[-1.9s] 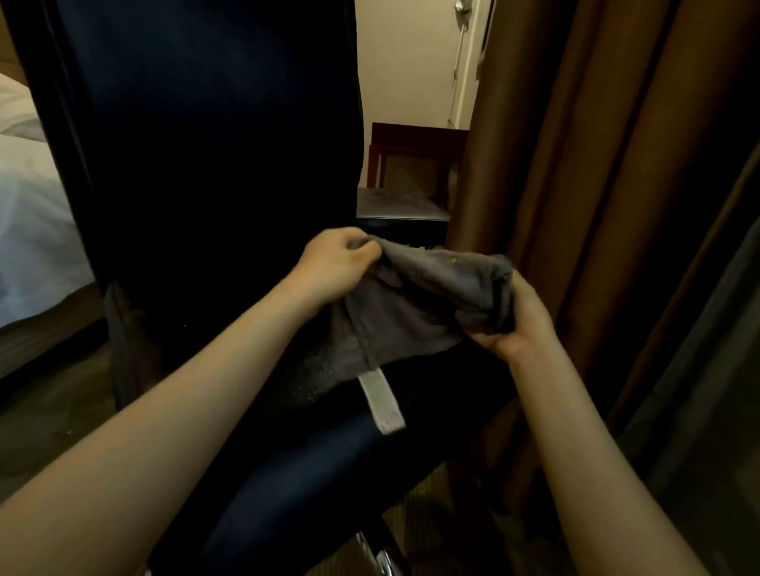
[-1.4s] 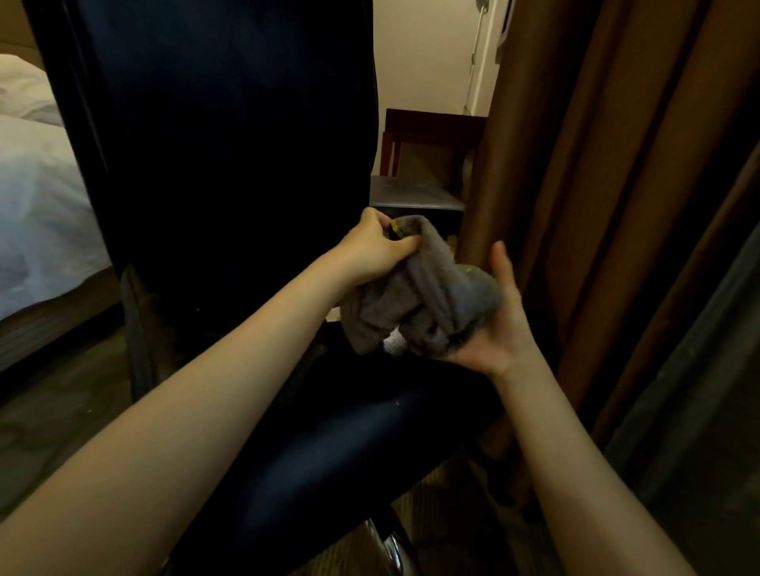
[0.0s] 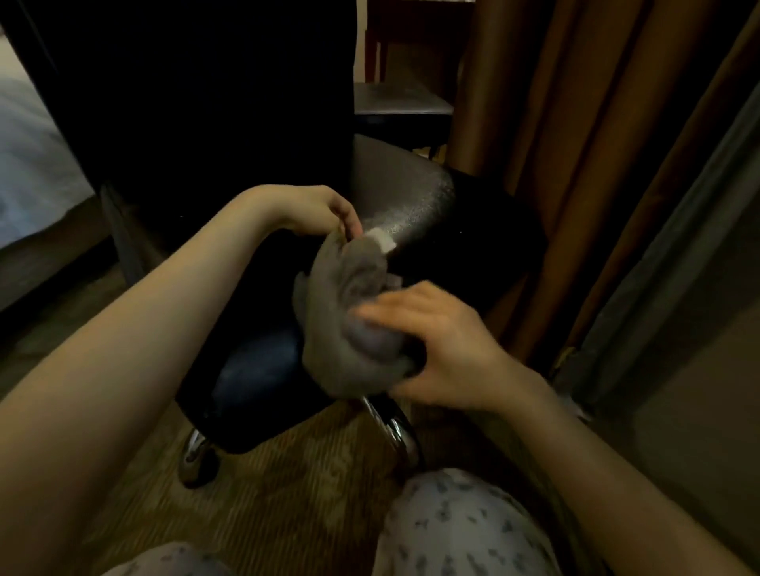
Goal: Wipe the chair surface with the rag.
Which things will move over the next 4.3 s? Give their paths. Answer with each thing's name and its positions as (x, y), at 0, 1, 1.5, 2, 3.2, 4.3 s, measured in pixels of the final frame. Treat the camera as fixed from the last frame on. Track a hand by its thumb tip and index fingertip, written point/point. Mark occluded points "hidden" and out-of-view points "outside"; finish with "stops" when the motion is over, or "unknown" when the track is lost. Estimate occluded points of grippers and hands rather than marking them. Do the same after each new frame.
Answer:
gray cloth rag: (350, 318) (411, 183) (311, 180) (131, 170) outside outside
black leather office chair: (285, 166) (285, 166) (285, 166) (285, 166) (285, 166) (197, 24)
left hand: (340, 242)/(357, 246) (308, 205)/(330, 205) (177, 180)/(203, 172) outside/(24, 208) outside outside
right hand: (376, 377)/(352, 306) (416, 208)/(430, 157) (315, 206)/(324, 176) (149, 144)/(185, 132) outside outside

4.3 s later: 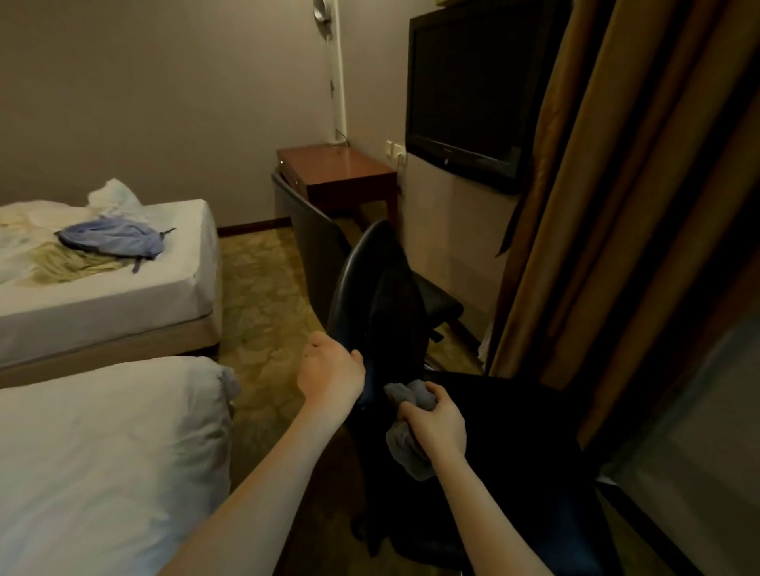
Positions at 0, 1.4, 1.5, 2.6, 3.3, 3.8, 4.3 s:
gray cloth rag: (408, 430) outside outside (268, 381) (245, 317) (223, 255) (233, 221)
black leather office chair: (410, 398) (442, 486) (435, 496) (392, 440) (392, 440) hidden hidden
left hand: (352, 346)/(314, 339) (454, 422)/(434, 420) (448, 435)/(438, 435) (248, 344)/(255, 357) (235, 295)/(232, 296) (209, 237)/(210, 237) (224, 204)/(228, 213)
right hand: (399, 402)/(426, 378) outside outside (260, 353)/(285, 346) (239, 304)/(253, 302) (216, 242)/(230, 242) (226, 208)/(236, 209)

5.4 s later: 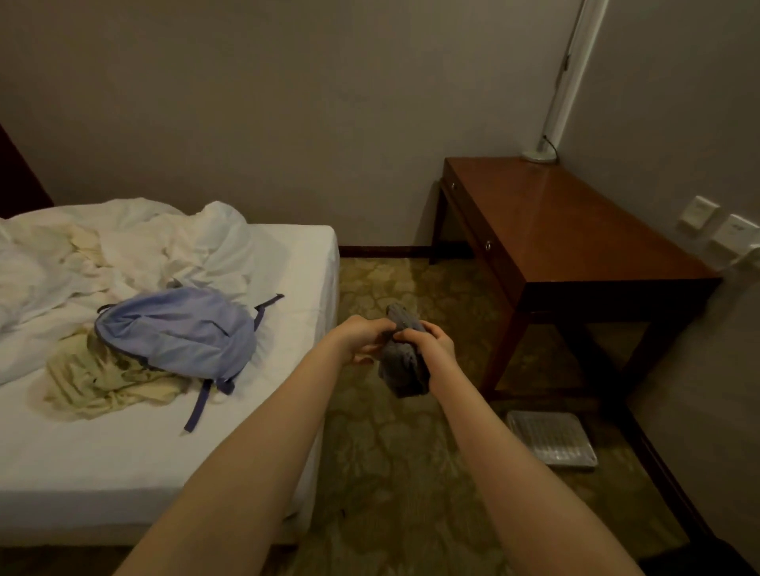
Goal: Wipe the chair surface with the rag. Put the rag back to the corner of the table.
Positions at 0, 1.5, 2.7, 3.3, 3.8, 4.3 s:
gray cloth rag: (403, 355) (407, 202) (426, 144) (424, 138) (428, 130) (440, 132)
left hand: (394, 325)/(393, 336) (403, 184)/(403, 192) (427, 125)/(428, 120) (420, 131)/(422, 124) (417, 137)/(419, 132) (423, 120)/(420, 120)
right hand: (396, 333)/(412, 321) (402, 189)/(412, 192) (437, 142)/(431, 144) (442, 124)/(442, 120) (445, 112)/(442, 102) (465, 121)/(466, 120)

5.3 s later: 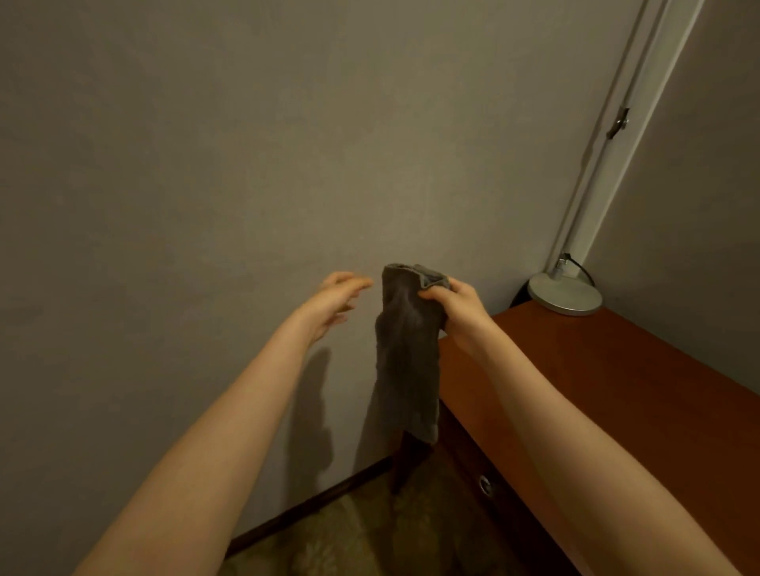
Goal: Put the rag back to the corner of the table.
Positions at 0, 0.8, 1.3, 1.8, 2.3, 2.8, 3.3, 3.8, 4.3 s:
gray cloth rag: (408, 348) (465, 350) (476, 335) (497, 322) (539, 309) (590, 301) (587, 282) (585, 283) (572, 303)
left hand: (369, 275)/(362, 281) (440, 344)/(451, 325) (482, 278)/(478, 277) (491, 276)/(504, 280) (535, 279)/(538, 265) (579, 271)/(572, 261) (574, 261)/(571, 235) (578, 260)/(581, 267) (567, 279)/(560, 274)
right hand: (419, 295)/(411, 285) (517, 260)/(510, 263) unknown

